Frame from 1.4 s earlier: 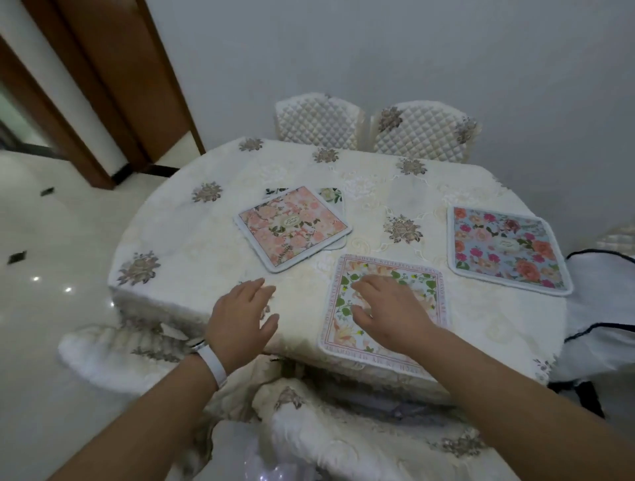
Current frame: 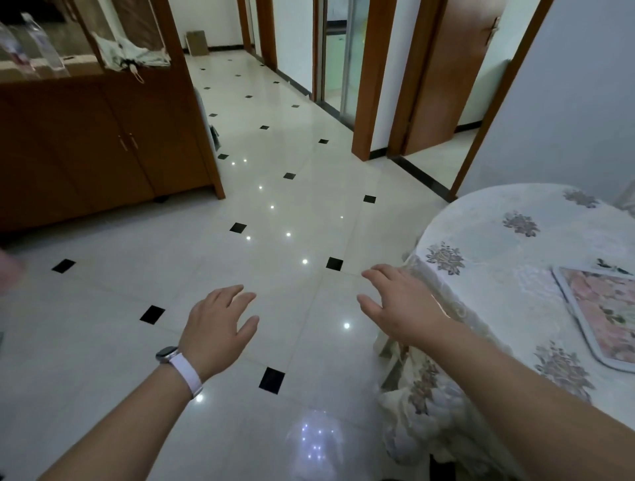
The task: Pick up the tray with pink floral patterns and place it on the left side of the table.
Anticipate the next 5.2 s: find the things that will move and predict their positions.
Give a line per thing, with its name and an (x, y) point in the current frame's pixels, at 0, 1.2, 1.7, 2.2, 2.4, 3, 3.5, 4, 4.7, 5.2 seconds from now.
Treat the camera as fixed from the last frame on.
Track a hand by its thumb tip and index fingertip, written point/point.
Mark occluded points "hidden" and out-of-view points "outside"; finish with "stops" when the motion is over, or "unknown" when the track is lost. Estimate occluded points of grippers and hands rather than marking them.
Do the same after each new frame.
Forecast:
pink floral tray: (607, 312) (607, 312) (607, 312) (607, 312) (607, 312) (607, 312) (607, 312) (607, 312) (629, 320) (621, 307)
left hand: (252, 317)/(249, 302) (316, 155)/(316, 151) (356, 124)/(360, 124) (397, 122)/(405, 124) (417, 128)/(425, 131) (510, 143)/(518, 147) (572, 183)/(583, 193) (620, 211)/(627, 228) outside (634, 268)/outside
right hand: (360, 293)/(363, 269) (365, 153)/(371, 150) (387, 128)/(396, 128) (424, 127)/(436, 129) (444, 139)/(456, 143) (539, 162)/(552, 169) (570, 203)/(583, 217) (579, 220)/(586, 237) (586, 281)/(580, 300) (572, 268)/(572, 270)

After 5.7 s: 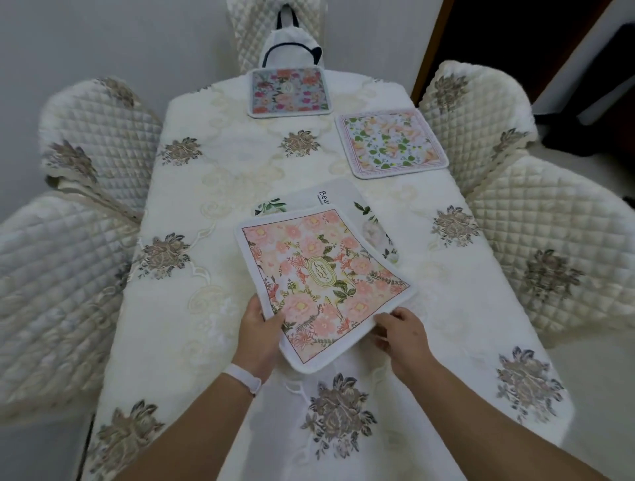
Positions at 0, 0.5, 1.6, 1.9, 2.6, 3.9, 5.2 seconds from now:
pink floral tray: (321, 278) (304, 308) outside outside outside (77, 125) (169, 115)
left hand: (285, 312)/(280, 288) (227, 360)/(227, 320) outside outside outside (4, 114)/(18, 101) (136, 82)/(146, 76)
right hand: (376, 319)/(379, 319) (399, 324)/(396, 312) (218, 448)/(207, 435) outside outside (93, 161)/(100, 153) (149, 155)/(157, 152)

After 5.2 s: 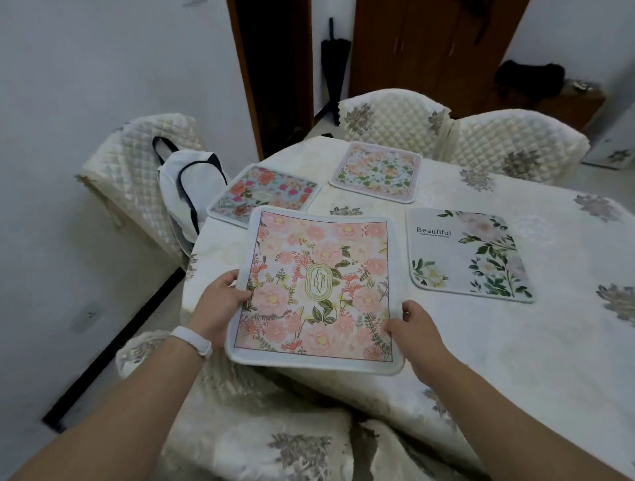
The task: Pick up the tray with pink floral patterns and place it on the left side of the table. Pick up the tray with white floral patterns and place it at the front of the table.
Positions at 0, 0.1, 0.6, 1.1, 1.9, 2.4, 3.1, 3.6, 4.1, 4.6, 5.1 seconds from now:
pink floral tray: (317, 286) (308, 284) (309, 291) (317, 301) stops
left hand: (251, 294)/(258, 276) (242, 286)/(251, 269) (251, 280)/(260, 269) (264, 287)/(269, 282) (255, 326)/(256, 293) (249, 341)/(256, 306) (303, 314)/(307, 292) (459, 361)/(446, 336) (494, 369)/(481, 345) (566, 404)/(551, 375) outside
right hand: (388, 324)/(387, 313) (370, 323)/(368, 314) (352, 330)/(353, 325) (357, 341)/(364, 334) (327, 370)/(355, 341) (324, 380)/(353, 345) (416, 328)/(426, 306) (601, 380)/(583, 349) outside/(631, 377) outside outside

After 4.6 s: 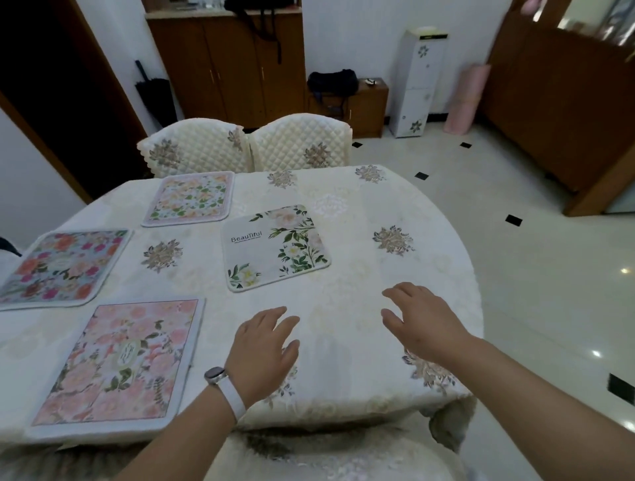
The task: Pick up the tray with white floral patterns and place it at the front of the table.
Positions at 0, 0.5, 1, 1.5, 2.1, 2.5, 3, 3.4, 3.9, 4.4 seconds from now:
white floral tray with 'Beautiful' text: (275, 246) (275, 246) (275, 246) (275, 246) (275, 246) (275, 246) (275, 246) (275, 246) (275, 245) (270, 259)
left hand: (294, 343)/(294, 324) (473, 313)/(453, 298) (554, 265)/(530, 256) (507, 203)/(491, 202) (443, 185)/(429, 186) (414, 177)/(395, 184) (397, 165)/(378, 178) (372, 195)/(354, 213) (325, 242)/(318, 255) (310, 257)/(307, 272)
right hand: (384, 307)/(383, 289) (558, 283)/(542, 270) outside/(622, 229) (569, 188)/(555, 183) (479, 158)/(466, 155) (428, 151)/(414, 152) (390, 147)/(374, 151) (364, 170)/(350, 175) (327, 189)/(314, 192) (296, 201)/(283, 200)

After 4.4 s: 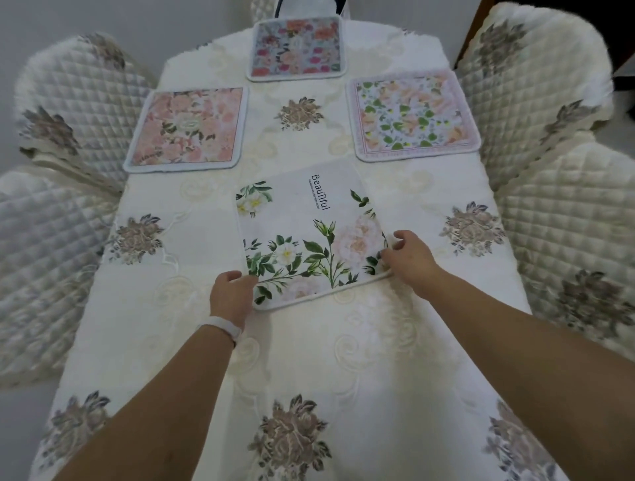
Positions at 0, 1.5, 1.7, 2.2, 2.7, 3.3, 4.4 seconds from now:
white floral tray with 'Beautiful' text: (311, 233) (224, 301) (210, 303) (163, 285) (176, 273) (181, 274) (176, 276)
left hand: (256, 276)/(243, 274) (131, 395)/(119, 393) (110, 399)/(98, 397) (43, 352)/(36, 352) (66, 317)/(61, 317) (83, 335)/(81, 307) (88, 352)/(72, 308)
right hand: (384, 250)/(397, 233) (312, 333)/(314, 324) (289, 343)/(293, 337) (199, 336)/(204, 331) (193, 322)/(196, 319) (196, 336)/(217, 304) (184, 346)/(205, 314)

